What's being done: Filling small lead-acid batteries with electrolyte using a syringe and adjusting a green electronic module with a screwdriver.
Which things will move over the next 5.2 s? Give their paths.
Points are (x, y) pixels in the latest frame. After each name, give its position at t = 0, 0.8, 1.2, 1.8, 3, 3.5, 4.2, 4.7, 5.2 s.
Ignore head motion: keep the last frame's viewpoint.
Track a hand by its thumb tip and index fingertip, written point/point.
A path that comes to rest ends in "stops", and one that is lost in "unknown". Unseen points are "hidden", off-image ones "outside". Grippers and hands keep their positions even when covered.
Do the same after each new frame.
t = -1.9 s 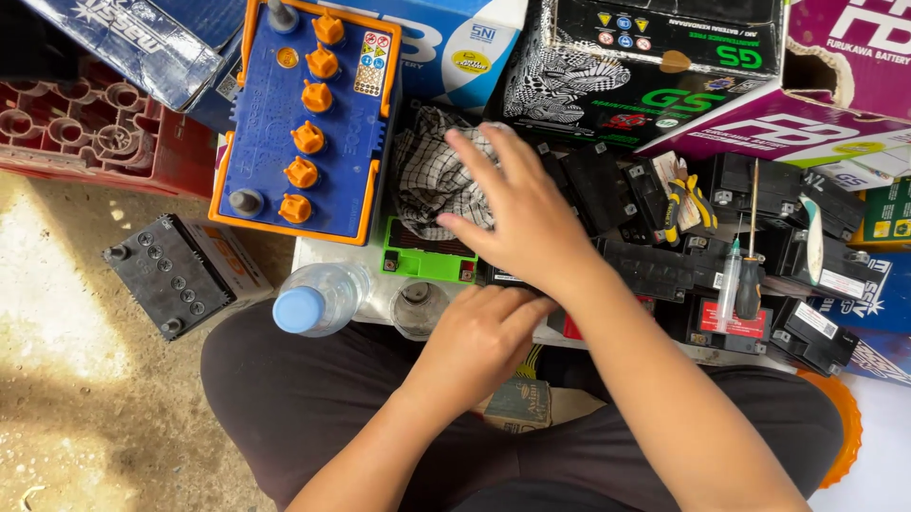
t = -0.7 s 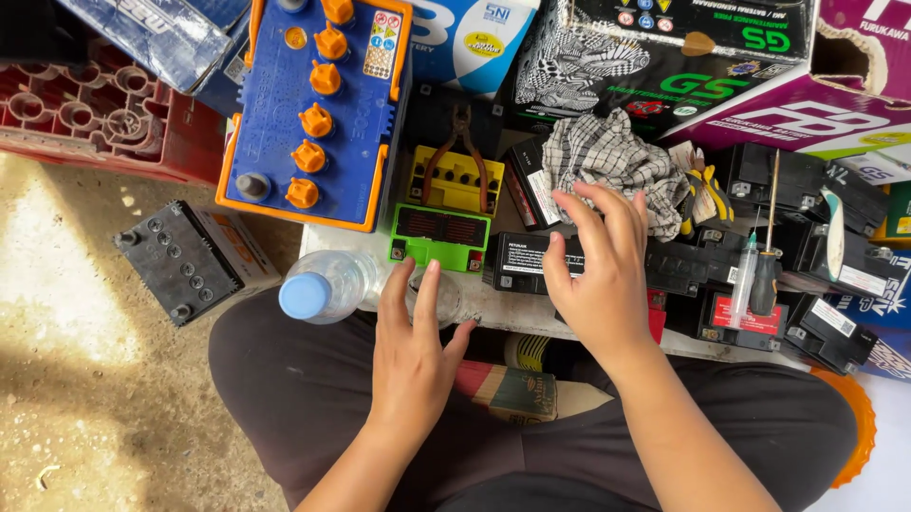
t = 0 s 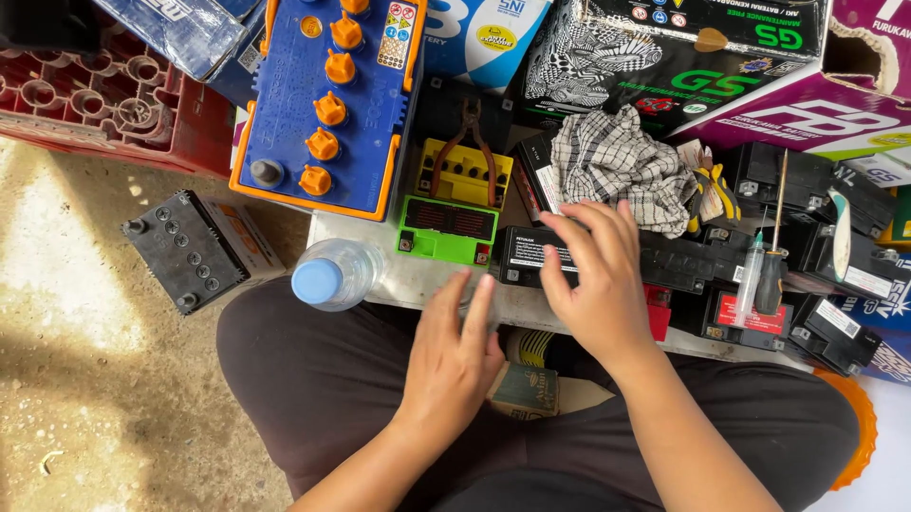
small green battery: (447, 233) (447, 233) (447, 233) (442, 228) (571, 231) (777, 273) (770, 283) (784, 285) (836, 290)
black and green battery cover strip: (448, 220) (448, 220) (448, 220) (437, 207) (697, 177) (883, 256) (878, 272) outside outside
left hand: (487, 336)/(486, 277) (452, 301)/(415, 242) (455, 301)/(418, 243) (449, 310)/(415, 250) (461, 301)/(409, 244) (474, 304)/(433, 242) (482, 310)/(431, 247) (567, 337)/(565, 285) (716, 327)/(771, 224)
right hand: (549, 250)/(545, 216) (461, 280)/(454, 201) (460, 274)/(446, 198) (449, 264)/(451, 193) (526, 282)/(557, 195) (715, 316)/(774, 235) (717, 326)/(773, 247) (719, 327)/(771, 246) (835, 293)/(878, 264)

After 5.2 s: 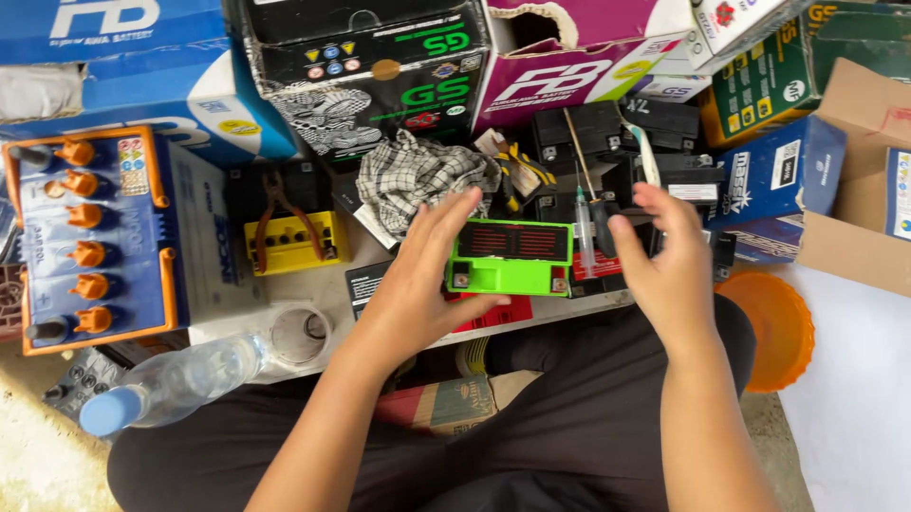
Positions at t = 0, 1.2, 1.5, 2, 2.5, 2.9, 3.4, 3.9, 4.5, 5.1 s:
black and orange screwdriver: (596, 203) (760, 222) (759, 250) (750, 271) (744, 274) (742, 266) (732, 259) (715, 253) (731, 264) (713, 255)
left hand: (503, 305)/(486, 203) (508, 294)/(485, 205) (495, 248)/(482, 202) (493, 232)/(498, 215) (484, 227)/(492, 218) (486, 229)/(491, 217) (486, 232)/(490, 215) (492, 237)/(492, 212) stops
right hand: (619, 227)/(641, 187) (804, 244)/(862, 205) (819, 265)/(906, 219) (793, 289)/(909, 249) (791, 288)/(897, 259) (792, 276)/(866, 259) (792, 264)/(835, 248) (773, 255)/(795, 244) (785, 271)/(836, 255) (770, 260)/(791, 248)

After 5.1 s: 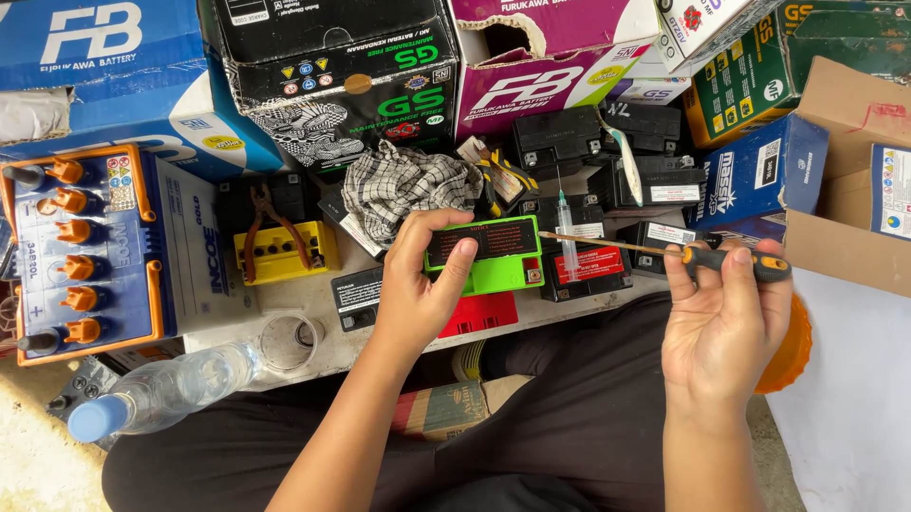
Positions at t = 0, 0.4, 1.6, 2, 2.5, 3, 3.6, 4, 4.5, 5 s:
black and green battery cover strip: (483, 239) (483, 236) (382, 191) (403, 195) (421, 188) stops
black and orange screwdriver: (686, 255) (691, 249) (689, 237) (676, 245) (658, 280) (585, 286) (597, 274) (599, 275) (591, 276) (578, 275)
left hand: (470, 246)/(466, 220) (480, 256)/(450, 196) (396, 209)/(364, 182) (410, 213)/(387, 183) (429, 210)/(398, 164) (431, 280)/(418, 247) (438, 281)/(437, 257) stops
right hand: (742, 258)/(762, 245) (746, 251)/(763, 241) (743, 244)/(764, 236) (729, 250)/(747, 239) (722, 285)/(767, 255) (633, 302)/(694, 279) (643, 281)/(692, 256) (650, 282)/(680, 258) (644, 282)/(656, 267) (628, 282)/(637, 268)

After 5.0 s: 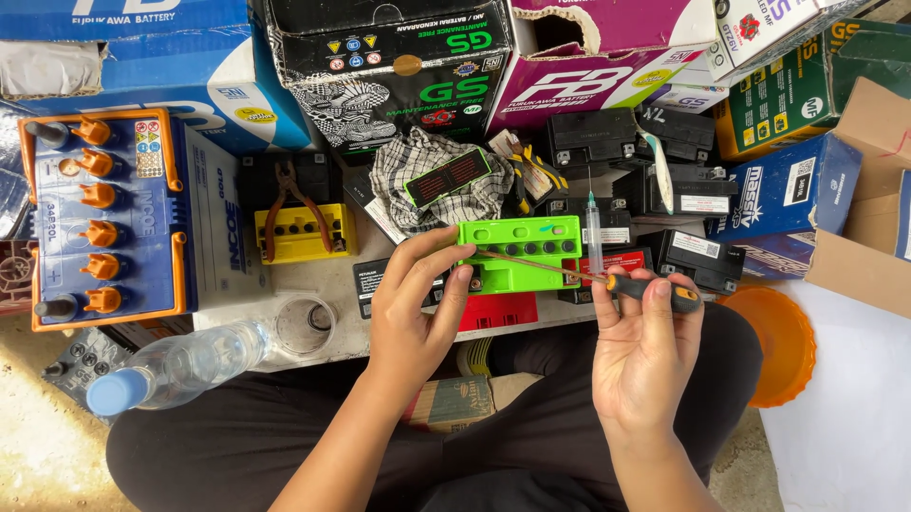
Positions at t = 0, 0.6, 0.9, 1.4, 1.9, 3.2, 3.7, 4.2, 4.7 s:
black and orange screwdriver: (609, 282) (652, 280) (702, 271) (709, 260) (696, 253) (637, 259) (622, 257) stops
clear plastic syringe: (594, 236) (594, 236) (594, 236) (594, 236) (594, 236) (594, 236) (592, 236) (668, 254) (651, 235)
left hand: (469, 272)/(468, 251) (498, 253)/(505, 236) (511, 248)/(526, 215) (511, 247)/(525, 217) (515, 243)/(522, 228) (493, 235)/(511, 214) (517, 274)/(521, 230) (502, 315)/(465, 211) (409, 276)/(403, 220)
right hand: (662, 293)/(672, 280) (708, 294)/(721, 280) (755, 290)/(773, 281) (750, 277)/(774, 276) (697, 273)/(736, 288) (621, 270)/(639, 263) (583, 274)/(597, 260) (693, 281)/(728, 269) (734, 234)/(735, 170)

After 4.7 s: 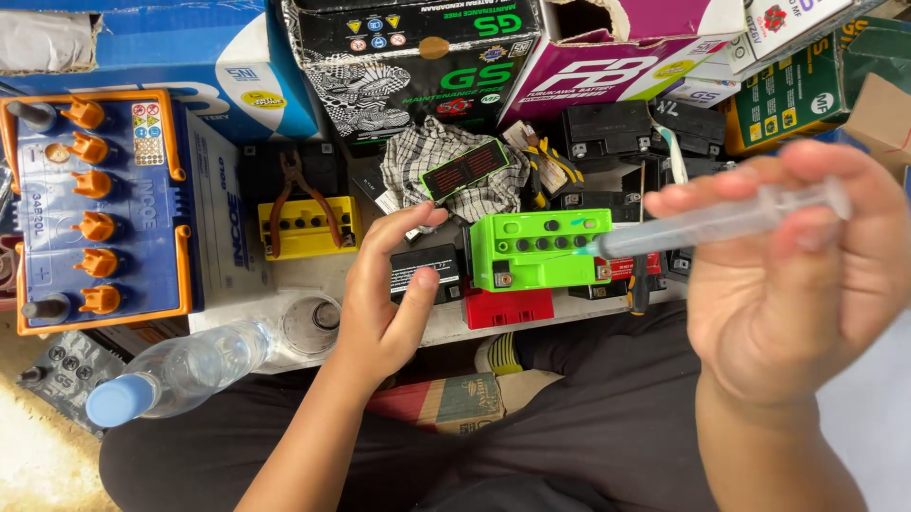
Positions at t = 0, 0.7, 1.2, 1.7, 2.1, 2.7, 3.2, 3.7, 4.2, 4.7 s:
clear plastic syringe: (712, 225) (608, 170) (623, 178) (574, 192) (559, 200) (547, 204) stops
left hand: (434, 269)/(429, 210) (480, 212)/(491, 159) (494, 207)/(510, 160) (518, 238)/(541, 194) (533, 252)/(545, 217) (523, 249)/(536, 204) stops
right hand: (808, 222)/(808, 154) (656, 181)/(635, 130) (663, 192)/(651, 143) (603, 207)/(593, 165) (584, 214)/(580, 162) (564, 203)/(554, 173) (559, 192)/(549, 166) (559, 189)/(548, 163) stops

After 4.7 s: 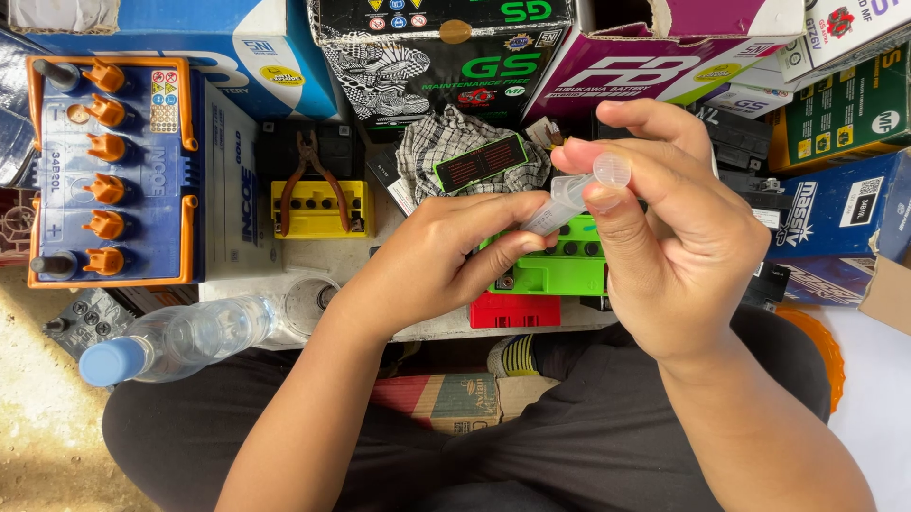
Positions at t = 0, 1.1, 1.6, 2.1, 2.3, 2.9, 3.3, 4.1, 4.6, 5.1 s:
clear plastic syringe: (564, 202) (567, 201) (571, 199) (572, 202) (575, 205) (579, 199) (584, 195) (579, 197) stops
left hand: (530, 247)/(548, 205) (533, 247)/(548, 206) (534, 247)/(550, 206) (533, 258)/(552, 149) (534, 257)/(575, 177) (546, 231)/(552, 177) (557, 228)/(578, 172) (552, 234)/(564, 178) stops
right hand: (577, 189)/(571, 158) (582, 179)/(577, 156) (590, 179)/(586, 148) (595, 181)/(592, 154) (593, 179)/(591, 152) (583, 185)/(580, 160) (593, 172)/(592, 140) (586, 173)/(592, 138) stops

